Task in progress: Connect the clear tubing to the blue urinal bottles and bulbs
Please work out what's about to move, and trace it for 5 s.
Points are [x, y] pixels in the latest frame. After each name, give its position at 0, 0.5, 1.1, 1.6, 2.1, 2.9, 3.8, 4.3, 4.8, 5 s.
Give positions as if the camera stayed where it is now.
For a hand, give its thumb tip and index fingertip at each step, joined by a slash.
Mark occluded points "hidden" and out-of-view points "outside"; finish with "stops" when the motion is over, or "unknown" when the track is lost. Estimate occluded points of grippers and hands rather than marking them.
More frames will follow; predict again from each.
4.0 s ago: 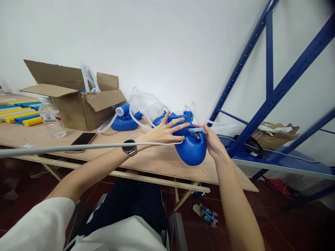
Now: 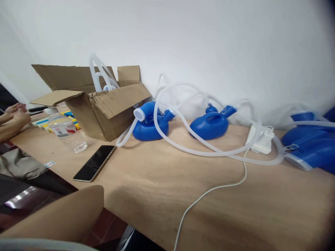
blue bulb with handle and spout: [148, 112] [148, 112] [150, 109] [154, 115] [159, 120] [173, 110] [167, 113] [178, 107] [257, 81] [239, 96]
clear round lid with tab: [139, 114] [139, 114] hidden hidden hidden hidden hidden [158, 106] [156, 109] [168, 135]
white plastic ring: [139, 114] [139, 114] hidden hidden hidden hidden hidden [166, 99] [250, 56] [227, 80]
long clear corrugated tube: [225, 153] [225, 153] [202, 153] [222, 155] [234, 177] [306, 185] [328, 210] outside outside outside

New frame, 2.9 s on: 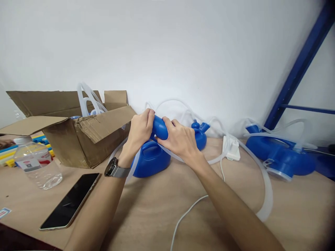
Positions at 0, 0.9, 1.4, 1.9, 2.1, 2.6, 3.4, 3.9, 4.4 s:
blue bulb with handle and spout: [160, 128] [154, 131] [163, 125] [218, 105] [209, 115] [188, 134] [186, 134] [196, 123] [179, 129]
clear round lid with tab: hidden hidden [146, 126] [144, 129] [157, 153] [178, 171] stops
white plastic ring: hidden hidden [154, 120] [209, 92] [198, 106] [175, 130] [173, 130] [163, 135] [171, 174]
long clear corrugated tube: [264, 181] [282, 199] [287, 198] [321, 230] [333, 235] [324, 231] [328, 231] [329, 233] [304, 209]
left hand: [153, 110]/[154, 115] [160, 124]/[152, 128] [151, 115]/[152, 125] [153, 122]/[145, 131] [167, 147]/[160, 148] [184, 133]/[173, 136] [185, 130]/[166, 136] [176, 139]/[160, 147] [177, 162]/[168, 155]
right hand: [158, 136]/[163, 118] [162, 140]/[162, 123] [167, 136]/[169, 117] [208, 118]/[214, 102] [206, 130]/[207, 110] [190, 146]/[185, 127] [186, 147]/[181, 129] [197, 137]/[195, 117] [181, 145]/[178, 119]

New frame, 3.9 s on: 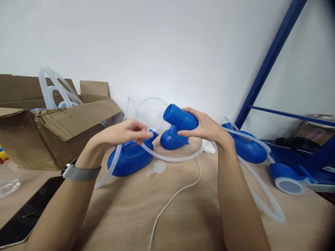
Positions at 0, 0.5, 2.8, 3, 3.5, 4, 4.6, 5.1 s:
blue bulb with handle and spout: [180, 119] [163, 125] [130, 117] [129, 117] [138, 118] [140, 114] [139, 112] [151, 134]
white plastic ring: [145, 130] [153, 171] stops
long clear corrugated tube: [272, 206] [258, 190] [239, 178] [244, 178] [253, 181] [251, 172] [249, 178] [233, 176]
left hand: [156, 134]/[142, 143] [158, 157]/[151, 151] [127, 101]/[124, 103] [124, 101]/[121, 99] [131, 103]/[125, 104] [122, 99]/[123, 90] [121, 94]/[120, 96] [156, 116]/[148, 117]
right hand: [178, 132]/[177, 113] [163, 140]/[161, 115] [139, 127]/[140, 130] [134, 131]/[146, 138] [138, 130]/[149, 138] [143, 127]/[147, 129] [149, 125]/[158, 135] [173, 141]/[179, 146]

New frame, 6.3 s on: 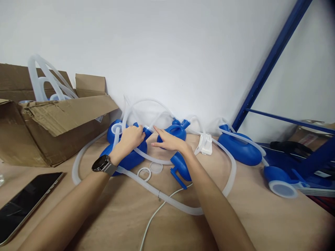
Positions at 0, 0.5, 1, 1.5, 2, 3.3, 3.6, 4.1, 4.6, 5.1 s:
left hand: [143, 131]/[139, 130] [143, 138]/[142, 135] [142, 137]/[143, 134] [145, 138]/[145, 133] [140, 137]/[145, 132] [143, 139]/[144, 132] [140, 137]/[144, 131] [142, 139]/[145, 133] [141, 140]/[143, 131] [140, 138]/[135, 142]
right hand: [150, 144]/[153, 126] [147, 140]/[150, 130] stops

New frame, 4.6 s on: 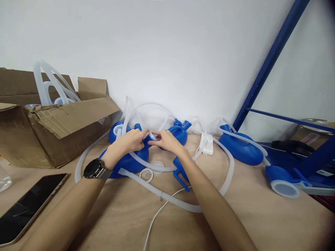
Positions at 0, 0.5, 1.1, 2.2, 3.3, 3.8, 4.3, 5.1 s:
blue urinal bottle: [129, 158] [131, 157] [131, 159] [132, 159] [126, 153] [120, 155] stops
long clear corrugated tube: [229, 178] [229, 178] [229, 178] [229, 178] [206, 194] [204, 194] [165, 165] [119, 123]
left hand: [142, 141]/[144, 132] [142, 140]/[137, 144] [143, 133]/[135, 137] [147, 140]/[144, 128] [140, 134]/[135, 135] [145, 136]/[142, 132] [150, 135]/[147, 117] [125, 106]/[106, 68]
right hand: [148, 143]/[148, 133] [149, 142]/[150, 133] [152, 142]/[151, 133] [152, 133]/[151, 135] [206, 102]/[192, 108] [176, 111]/[168, 120] [154, 153]/[146, 158] [154, 161]/[145, 161]

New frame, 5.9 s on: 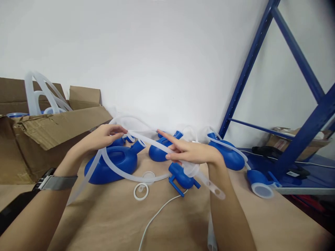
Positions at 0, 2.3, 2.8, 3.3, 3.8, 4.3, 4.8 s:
long clear corrugated tube: [147, 140] [83, 131] [111, 150] [111, 164] [117, 171] [130, 182] [137, 192]
blue bulb with white rim: hidden hidden [146, 136] [157, 133] [157, 134] [149, 130] [144, 128]
right hand: [166, 158]/[157, 133] [192, 135]/[191, 134] [199, 118]/[199, 117] [205, 112]/[205, 108] [208, 111]/[206, 107] [191, 119]/[188, 115] [210, 126]/[205, 123]

